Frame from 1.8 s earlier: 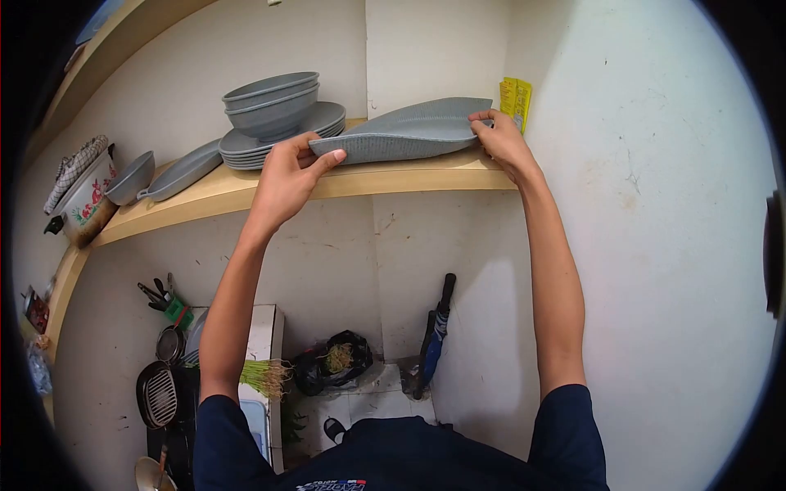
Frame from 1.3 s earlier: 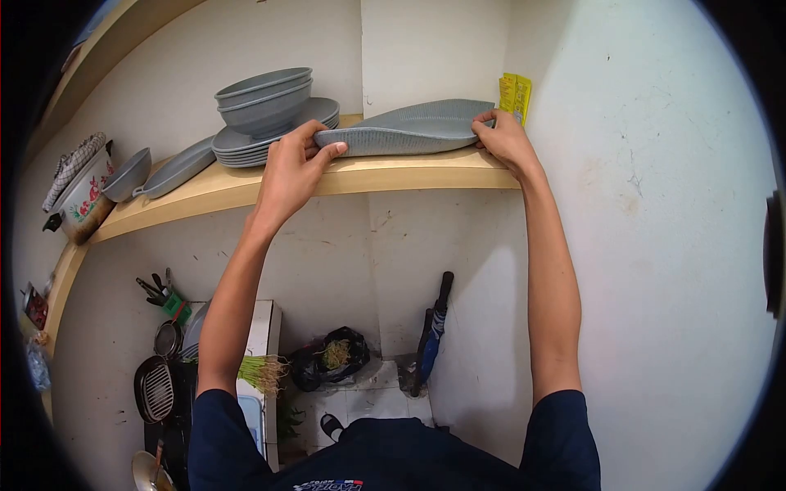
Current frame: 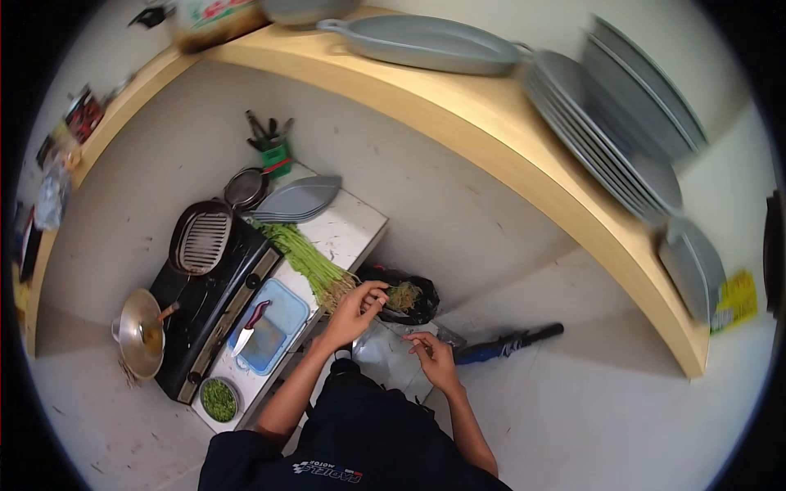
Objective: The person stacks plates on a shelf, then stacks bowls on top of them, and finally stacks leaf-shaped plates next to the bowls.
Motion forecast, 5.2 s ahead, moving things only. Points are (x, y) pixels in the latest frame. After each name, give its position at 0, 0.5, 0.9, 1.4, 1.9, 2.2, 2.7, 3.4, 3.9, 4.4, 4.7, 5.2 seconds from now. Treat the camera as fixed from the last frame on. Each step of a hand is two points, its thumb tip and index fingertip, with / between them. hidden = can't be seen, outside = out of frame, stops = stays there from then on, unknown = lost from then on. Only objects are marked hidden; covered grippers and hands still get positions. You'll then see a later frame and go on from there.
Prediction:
gray leaf-shaped plate: (298, 196) (298, 196) (298, 196) (293, 195) (298, 201) (295, 199) (296, 196) (305, 245) (374, 283) (457, 350) (490, 379) (544, 407)
left hand: (378, 303)/(385, 287) (268, 260)/(271, 256) (257, 231)/(260, 230) (267, 207)/(254, 215) (269, 209)/(254, 209) (264, 203)/(252, 203) (260, 200)/(245, 198) (253, 246)/(239, 235) (312, 269)/(304, 255) (414, 332)/(407, 303) (451, 369)/(449, 328) (471, 436)/(496, 406)
right hand: (416, 342)/(409, 338) (334, 284)/(332, 285) (319, 250)/(316, 254) (324, 201)/(327, 204) (319, 205)/(324, 211) (316, 202)/(319, 208) (321, 203)/(326, 206) (352, 242)/(355, 237) (433, 298)/(426, 294) (508, 384)/(501, 376) (539, 416)/(534, 408) (604, 453)/(611, 431)

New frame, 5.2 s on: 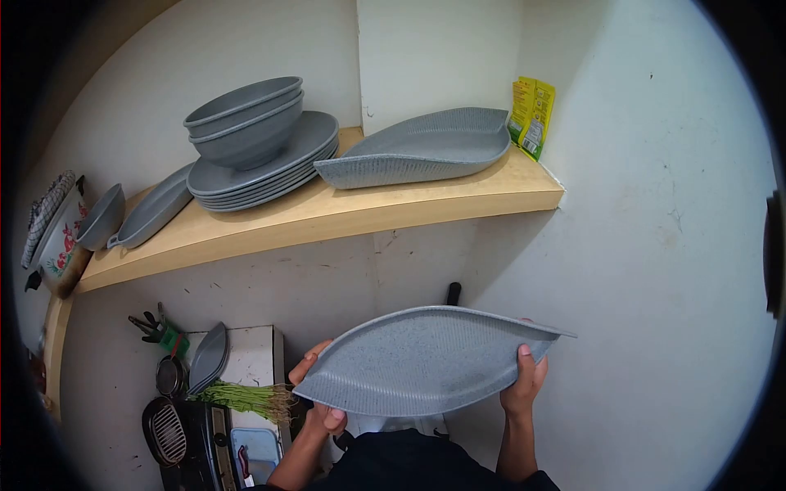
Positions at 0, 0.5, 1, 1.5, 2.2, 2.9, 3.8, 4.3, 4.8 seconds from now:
gray leaf-shaped plate: (424, 362) (436, 294) (442, 131) (417, 109) (418, 123) (417, 134) (417, 136) (420, 133) (404, 136)
left hand: (349, 427)/(333, 393) (312, 346)/(293, 316) (310, 199)/(299, 180) (315, 154)/(311, 168) (330, 141)/(317, 163) (342, 159)/(319, 187) (343, 166)/(322, 160) (329, 178)/(310, 150) (290, 339)/(293, 327)
right hand: (525, 347)/(519, 324) (580, 286)/(557, 254) (572, 132)/(554, 127) (520, 99)/(512, 111) (510, 119)/(513, 133) (505, 131)/(508, 135) (508, 133)/(511, 127) (519, 129)/(522, 125) (362, 341)/(357, 340)

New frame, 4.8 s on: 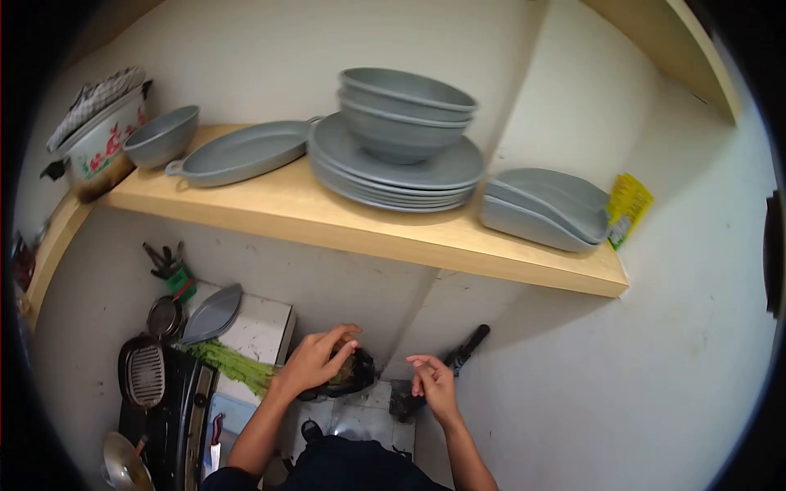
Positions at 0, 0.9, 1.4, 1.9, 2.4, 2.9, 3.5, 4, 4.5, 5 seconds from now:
gray leaf-shaped plate: (212, 313) (212, 313) (212, 313) (212, 316) (213, 314) (220, 320) (231, 344) (335, 372) (442, 393) (534, 344)
left hand: (350, 343)/(355, 332) (211, 377)/(213, 372) (198, 339)/(205, 342) (198, 331)/(206, 335) (205, 329)/(209, 336) (203, 338)/(202, 335) (193, 366)/(185, 347) (282, 389)/(279, 364) (385, 413)/(381, 360) (452, 367)/(440, 293)
right hand: (416, 362)/(408, 360) (239, 360)/(239, 365) (233, 335)/(232, 341) (222, 320)/(225, 326) (222, 318)/(224, 322) (233, 324)/(238, 324) (282, 324)/(282, 324) (402, 374)/(402, 376) (521, 409)/(519, 399) (627, 383)/(628, 350)

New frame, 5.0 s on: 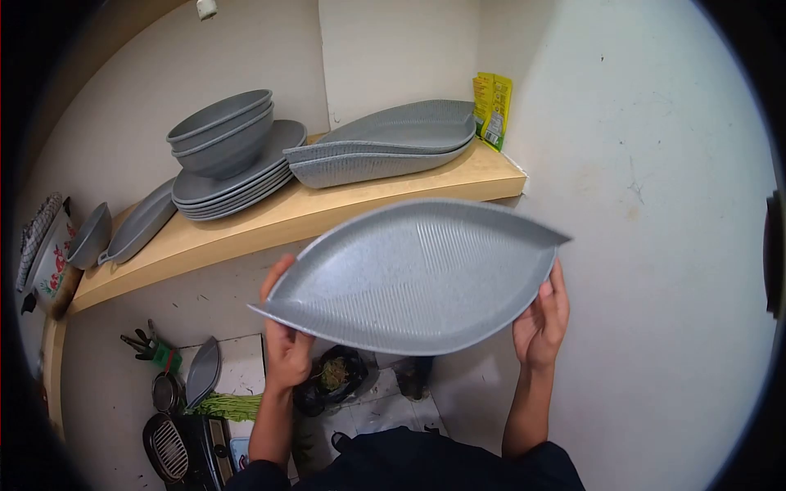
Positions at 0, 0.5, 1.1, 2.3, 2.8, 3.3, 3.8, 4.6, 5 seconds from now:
gray leaf-shaped plate: (411, 276) (389, 111) (381, 105) (383, 124) (383, 122) (385, 122) (382, 123) (350, 130) (350, 130)
left hand: (307, 323)/(285, 264) (280, 156)/(272, 130) (309, 132)/(296, 121) (315, 137)/(298, 130) (302, 141)/(292, 135) (305, 144)/(294, 131) (311, 151)/(299, 127) (284, 378)/(278, 362) (257, 405)/(250, 392)
right hand: (549, 280)/(545, 243) (519, 116)/(505, 101) (472, 96)/(473, 104) (471, 121)/(477, 121) (472, 120)/(477, 116) (473, 114)/(473, 118) (473, 117)/(473, 119) (324, 372)/(318, 365) (273, 401)/(271, 398)

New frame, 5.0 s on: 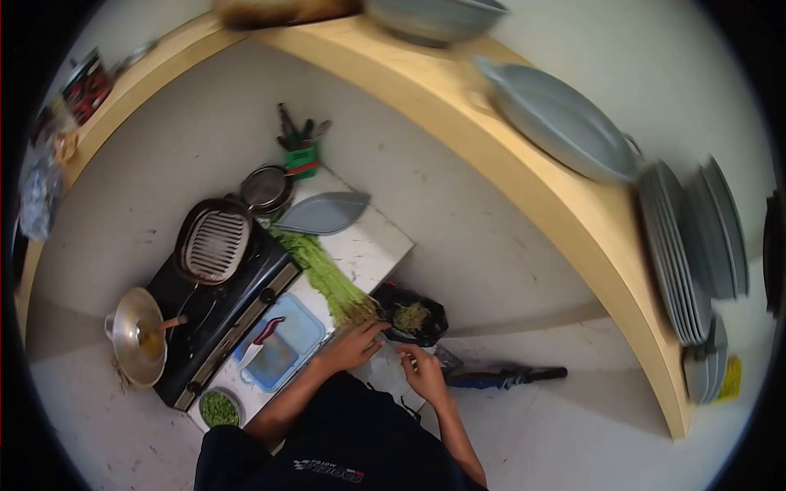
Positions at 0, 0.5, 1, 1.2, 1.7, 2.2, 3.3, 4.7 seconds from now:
gray leaf-shaped plate: (322, 212) (322, 212) (322, 212) (323, 213) (324, 214) (328, 212) (333, 275) (563, 453)
left hand: (383, 343)/(389, 325) (308, 265)/(309, 264) (311, 230)/(313, 236) (310, 227)/(315, 234) (305, 222)/(312, 233) (311, 221)/(315, 232) (285, 273)/(277, 263) (526, 470)/(558, 421)
right hand: (403, 355)/(401, 348) (354, 293)/(349, 290) (335, 229)/(333, 236) (327, 225)/(329, 236) (332, 228)/(333, 235) (337, 226)/(337, 232) (387, 270)/(379, 265) (586, 478)/(588, 462)

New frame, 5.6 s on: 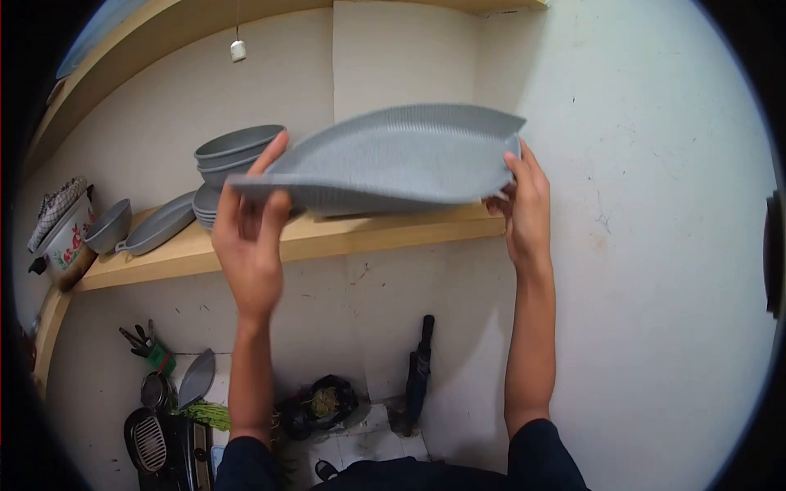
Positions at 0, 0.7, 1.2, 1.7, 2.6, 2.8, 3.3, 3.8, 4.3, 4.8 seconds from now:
gray leaf-shaped plate: (393, 157) (375, 147) (378, 156) (380, 155) (382, 157) (376, 154) (376, 154) (376, 154) (376, 154) hidden
left hand: (281, 186)/(274, 159) (306, 149)/(305, 149) (315, 156)/(308, 150) (311, 155)/(309, 156) (309, 160)/(295, 155) (287, 220)/(277, 197) (267, 372)/(268, 368) (233, 413)/(235, 410) (205, 434)/(208, 433) (195, 403)/(202, 403)
right hand: (511, 151)/(502, 137) (456, 138)/(456, 138) (461, 147)/(462, 148) (456, 159)/(458, 160) (463, 157)/(464, 159) (461, 213)/(458, 216) (344, 381)/(343, 376) (269, 403)/(267, 402) (215, 411)/(216, 411) (218, 394)/(219, 398)

